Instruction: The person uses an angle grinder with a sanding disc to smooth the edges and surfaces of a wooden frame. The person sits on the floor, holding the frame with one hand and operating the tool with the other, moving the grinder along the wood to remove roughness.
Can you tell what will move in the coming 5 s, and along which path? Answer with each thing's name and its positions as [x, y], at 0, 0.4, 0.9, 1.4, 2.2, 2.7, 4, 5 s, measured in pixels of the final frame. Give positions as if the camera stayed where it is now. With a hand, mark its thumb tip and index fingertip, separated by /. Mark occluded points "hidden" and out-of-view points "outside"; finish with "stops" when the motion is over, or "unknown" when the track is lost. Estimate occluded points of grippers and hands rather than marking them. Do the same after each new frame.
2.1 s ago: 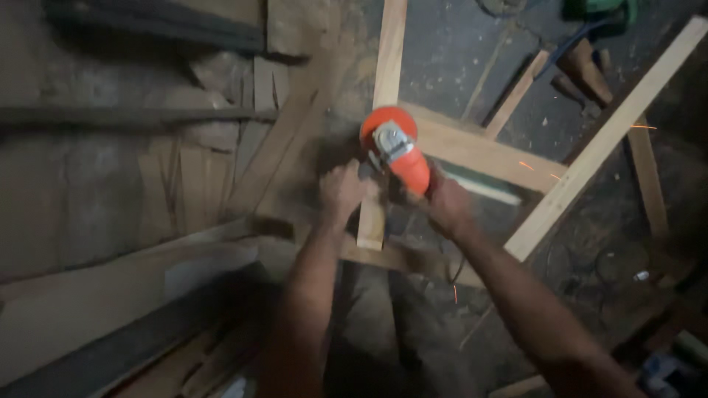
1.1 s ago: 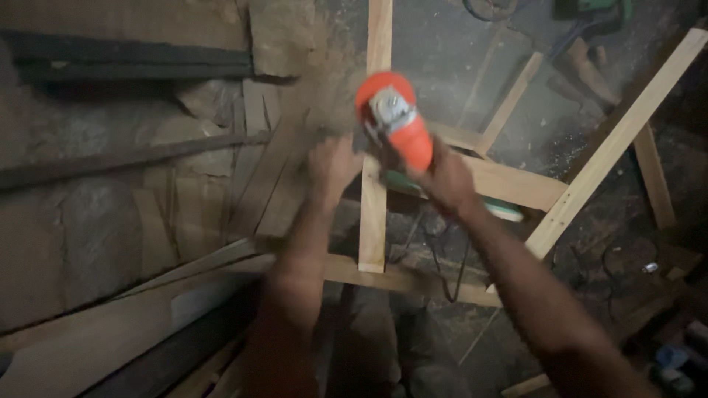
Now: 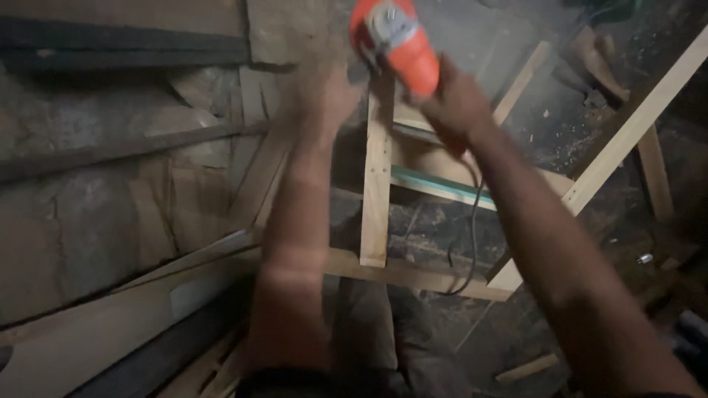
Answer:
orange angle grinder: [403, 44] [400, 194] [384, 305] [384, 313] [519, 170] [614, 256] [317, 153] [560, 224]
left hand: [363, 78]/[347, 60] [362, 214]/[353, 205] [357, 321]/[345, 312] [357, 327]/[345, 324] [455, 177]/[447, 159] [558, 213]/[561, 206] [266, 160]/[260, 143] [491, 205]/[493, 192]
right hand: [406, 100]/[431, 65] [406, 240]/[425, 200] [396, 351]/[409, 312] [396, 359]/[410, 321] [506, 221]/[542, 195] [581, 273]/[602, 269] [299, 198]/[334, 176] [527, 255]/[557, 240]

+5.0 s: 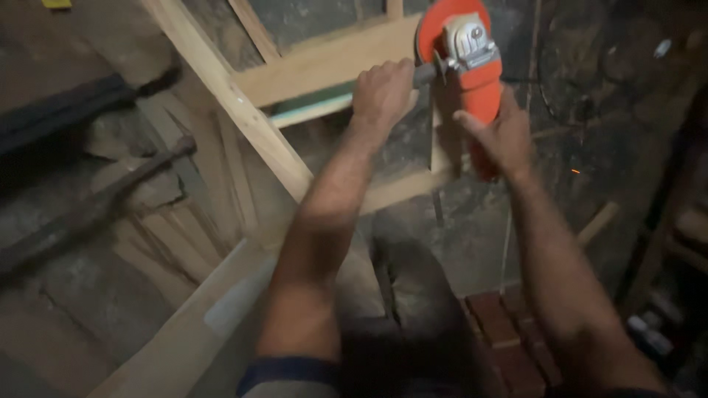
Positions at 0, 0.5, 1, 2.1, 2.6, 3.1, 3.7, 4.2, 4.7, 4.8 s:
orange angle grinder: [477, 72] [454, 234] [457, 248] [435, 270] [434, 256] [428, 245] [420, 220] [400, 218] [405, 197] [406, 215]
left hand: [408, 96]/[402, 83] [414, 250]/[405, 237] [423, 266]/[411, 258] [406, 288]/[394, 282] [403, 286]/[386, 273] [294, 149]/[286, 145] [299, 153]/[298, 155] [297, 155]/[295, 156] [289, 156]/[289, 158] [289, 158]/[291, 160]
right hand: [457, 122]/[485, 89] [456, 268]/[471, 237] [463, 287]/[477, 258] [444, 306]/[454, 272] [430, 287]/[447, 253] [431, 259]/[423, 239] [429, 242]/[420, 218] [413, 240]/[414, 218] [417, 223]/[405, 206] [415, 235]/[407, 214]

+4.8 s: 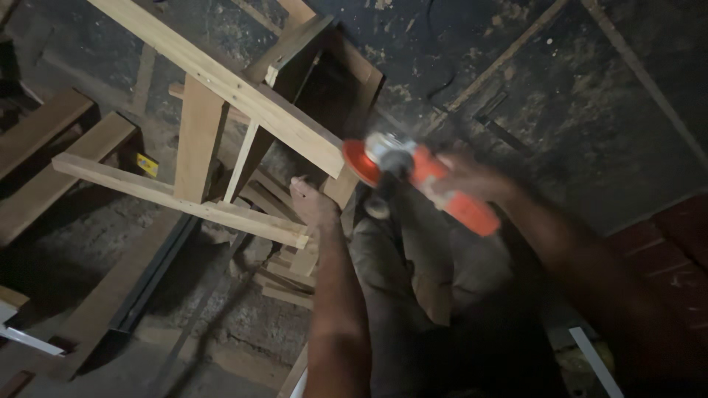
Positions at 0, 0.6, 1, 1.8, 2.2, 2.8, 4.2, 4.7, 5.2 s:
orange angle grinder: [418, 171] [423, 174] [418, 173] [437, 180] [373, 123] [457, 201] [456, 197] [411, 156] [454, 186]
right hand: [431, 186]/[424, 169] [439, 191]/[434, 170] [433, 193]/[435, 164] [449, 197]/[438, 175] [391, 143]/[382, 121] [471, 219]/[461, 196] [473, 216]/[464, 191] [426, 173]/[416, 155] [465, 203]/[450, 183]

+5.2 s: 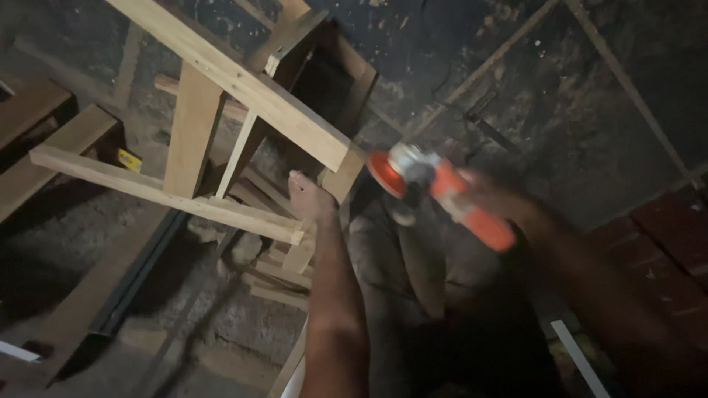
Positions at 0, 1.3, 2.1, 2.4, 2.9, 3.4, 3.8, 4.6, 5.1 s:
orange angle grinder: [440, 184] [482, 230] [439, 237] [396, 244] [375, 229] [324, 210] [238, 182] [158, 125] [198, 175]
left hand: [295, 172]/[301, 171] [299, 156]/[307, 156] [414, 306]/[421, 298] [418, 270]/[407, 267] [396, 242]/[389, 243] [346, 224]/[342, 227] [264, 201]/[265, 200] [167, 164]/[173, 165] [229, 187]/[232, 189]
right hand: [451, 200]/[437, 180] [495, 241]/[485, 228] [466, 269]/[451, 226] [427, 267]/[401, 231] [401, 244]/[373, 216] [344, 228]/[320, 198] [267, 196]/[239, 171] [169, 148]/[151, 126] [219, 193]/[198, 169]

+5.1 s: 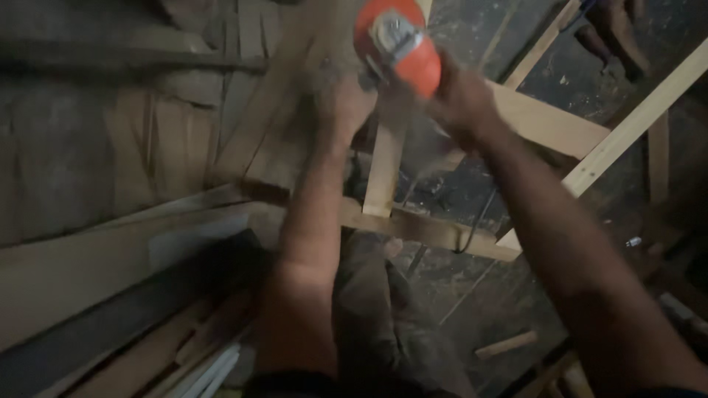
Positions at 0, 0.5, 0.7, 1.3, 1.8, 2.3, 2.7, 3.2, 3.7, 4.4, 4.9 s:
orange angle grinder: [404, 48] [377, 211] [374, 247] [375, 282] [411, 202] [377, 261] [374, 285] [406, 266] [392, 259] [393, 285] [416, 197]
left hand: [377, 84]/[360, 80] [357, 229]/[344, 222] [357, 268]/[343, 259] [363, 301]/[349, 295] [379, 228]/[371, 219] [360, 278]/[349, 273] [358, 304]/[345, 300] [388, 286]/[379, 275] [375, 274]/[369, 271] [377, 302]/[366, 296] [382, 223]/[375, 218]
right hand: [417, 103]/[433, 61] [385, 258]/[397, 214] [383, 292]/[396, 253] [389, 322]/[402, 281] [419, 252]/[434, 216] [386, 305]/[400, 265] [387, 326]/[399, 284] [413, 310]/[427, 273] [408, 301]/[416, 261] [403, 322]/[419, 282] [425, 245]/[440, 208]

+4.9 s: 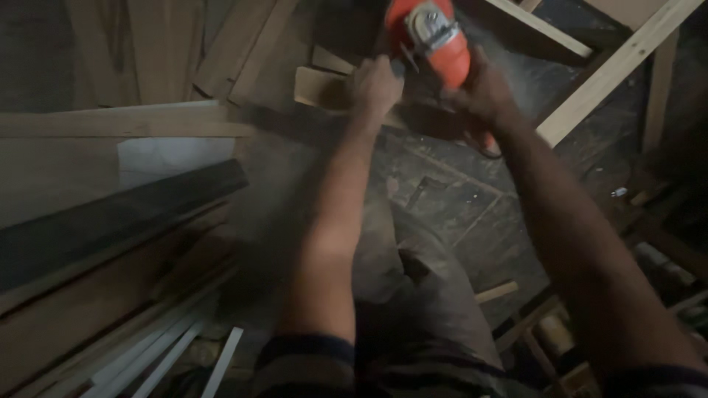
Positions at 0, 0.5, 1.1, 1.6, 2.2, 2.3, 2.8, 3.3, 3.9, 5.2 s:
orange angle grinder: [437, 36] [400, 145] [410, 83] outside [383, 119] [380, 131] outside outside [370, 143] [392, 166]
left hand: [395, 74]/[385, 75] [374, 164]/[362, 160] [384, 111]/[370, 106] outside [360, 142]/[350, 143] [359, 152]/[348, 154] [390, 22]/[383, 23] outside/[379, 11] [354, 167]/[343, 165] [371, 190]/[363, 194]
right hand: [442, 97]/[462, 54] [406, 183]/[423, 144] [418, 123]/[436, 84] [456, 12]/outside [396, 152]/[411, 116] [393, 156]/[407, 117] [440, 46]/[458, 9] [437, 21]/outside [386, 174]/[397, 134] [395, 203]/[412, 167]

